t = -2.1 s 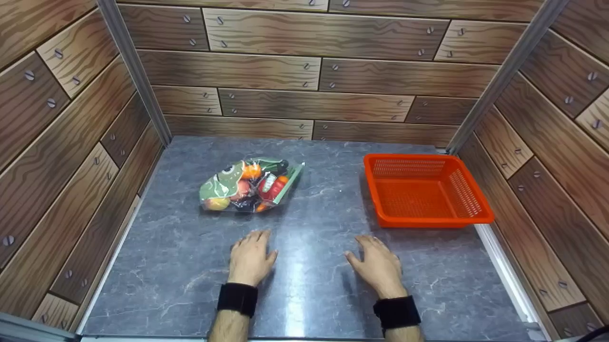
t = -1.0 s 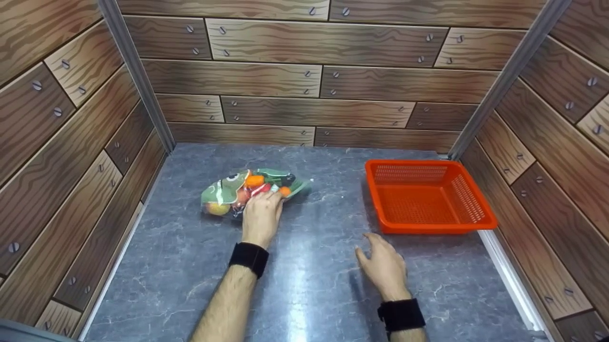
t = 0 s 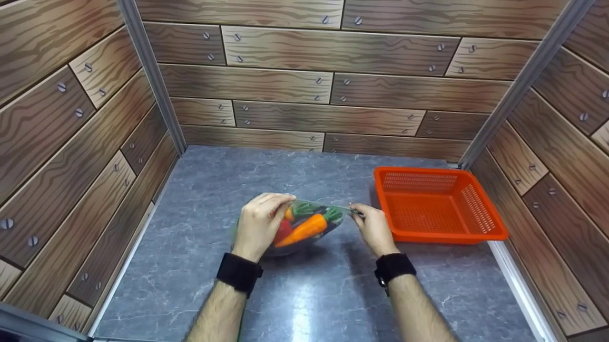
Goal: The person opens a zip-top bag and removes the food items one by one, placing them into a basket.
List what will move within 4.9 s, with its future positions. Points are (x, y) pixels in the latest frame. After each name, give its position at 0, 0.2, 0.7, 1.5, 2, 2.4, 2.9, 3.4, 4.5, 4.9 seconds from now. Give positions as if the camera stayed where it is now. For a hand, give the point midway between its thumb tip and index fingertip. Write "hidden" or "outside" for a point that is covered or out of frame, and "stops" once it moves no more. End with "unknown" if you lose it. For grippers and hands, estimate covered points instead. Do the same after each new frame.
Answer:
clear zip-top bag with green print: (293, 227) (300, 225) (332, 222) (336, 227) (336, 227) (335, 229) (336, 225) (337, 223) (315, 211) (301, 211)
orange carrot with green top: (305, 229) (307, 228) (328, 220) (322, 228) (322, 228) (322, 232) (323, 226) (326, 224) (312, 212) (299, 216)
dark purple eggplant: hidden hidden (356, 229) (354, 229) (353, 229) (350, 232) (355, 229) (358, 227) (332, 226) hidden
orange carrot with green top: (287, 214) (285, 216) hidden hidden hidden hidden hidden hidden (305, 202) (293, 202)
left hand: (302, 204) (296, 196) (292, 188) (347, 195) (348, 195) (361, 191) (345, 193) (324, 194) (282, 179) (285, 180)
right hand: (357, 214) (365, 209) (381, 189) (364, 191) (369, 193) (363, 195) (374, 191) (382, 189) (383, 196) (374, 206)

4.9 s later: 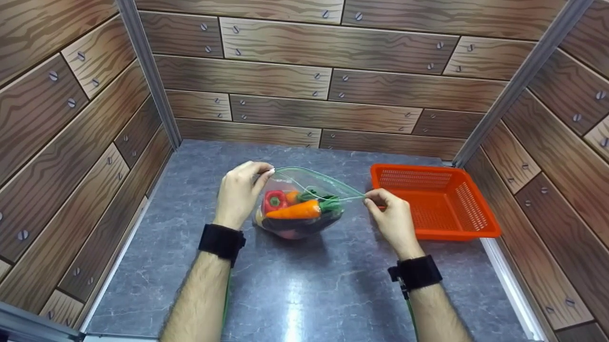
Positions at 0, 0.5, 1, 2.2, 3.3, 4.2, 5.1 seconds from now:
clear zip-top bag with green print: (300, 206) (301, 211) (303, 213) (309, 218) stops
orange carrot with green top: (298, 211) (302, 217) (303, 221) (317, 228) (379, 196) (412, 208) (406, 204)
left hand: (283, 175) (294, 181) (301, 185) (309, 192) stops
right hand: (371, 202) (354, 208) (338, 215) (355, 228) (413, 201) (438, 220) (422, 209)

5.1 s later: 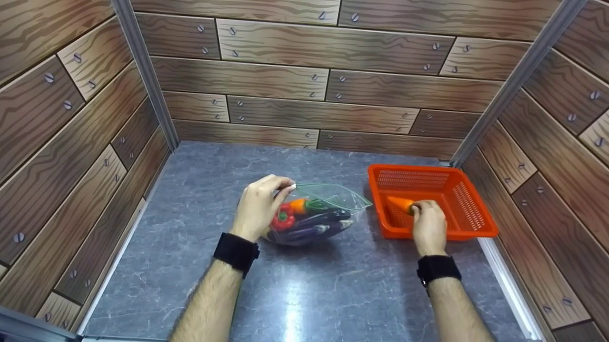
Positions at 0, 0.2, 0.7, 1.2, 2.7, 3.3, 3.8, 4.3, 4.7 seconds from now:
clear zip-top bag with green print: (307, 217) (307, 217) (307, 217) (307, 218) (311, 215) (300, 207) (270, 196) (268, 212) (260, 217)
orange carrot with green top: (403, 204) (396, 199) (388, 200) (387, 205) hidden hidden (385, 205) stops
dark purple eggplant: (321, 219) (321, 219) (321, 219) (321, 219) (321, 215) (317, 207) (284, 182) (286, 201) (292, 205)
orange carrot with green top: (297, 206) (297, 206) (297, 206) (297, 206) (294, 214) (283, 204) (251, 198) hidden hidden
left hand: (303, 191) (303, 192) (302, 192) (303, 193) (324, 193) (307, 168) (273, 157) (295, 184) (300, 193)
right hand: (420, 209) (412, 204) (400, 209) (392, 207) (361, 197) (362, 207) (358, 210) (337, 212) (319, 214)

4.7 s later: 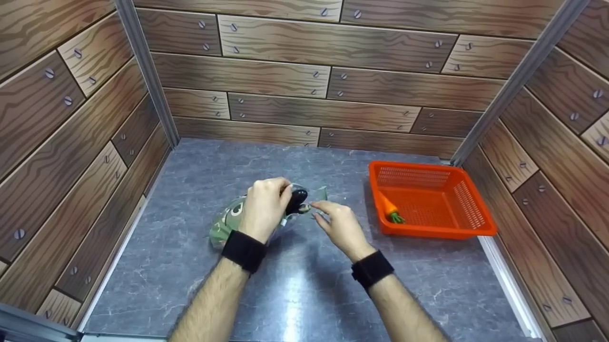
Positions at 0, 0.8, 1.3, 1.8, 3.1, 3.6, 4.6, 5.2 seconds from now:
dark purple eggplant: (293, 202) (294, 209) (298, 219) (299, 220) (333, 205) (360, 194) (406, 188) (410, 203)
right hand: (320, 212) (309, 209) (313, 226) (318, 228) (357, 208) (382, 199) (423, 201) (428, 219)

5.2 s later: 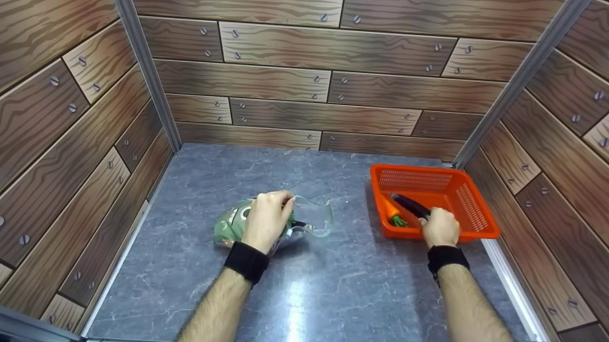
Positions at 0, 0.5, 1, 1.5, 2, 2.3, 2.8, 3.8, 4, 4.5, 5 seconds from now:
right hand: (430, 222) (427, 224) (421, 216) (403, 203) (381, 205) (368, 208) (345, 218) (318, 226) (313, 226) (308, 222) (300, 226)

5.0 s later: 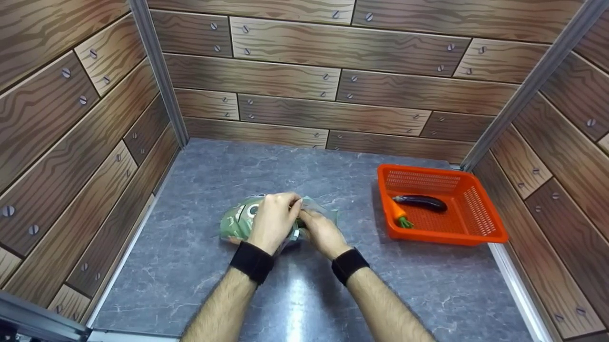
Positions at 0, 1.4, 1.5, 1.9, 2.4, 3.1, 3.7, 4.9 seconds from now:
orange carrot with green top: hidden (297, 223) (299, 223) (304, 221) (317, 215) (339, 208) (359, 206) (408, 191)
right hand: (306, 224) (328, 225) (330, 226) (342, 222) (358, 216) (383, 212) (403, 209) (446, 207)

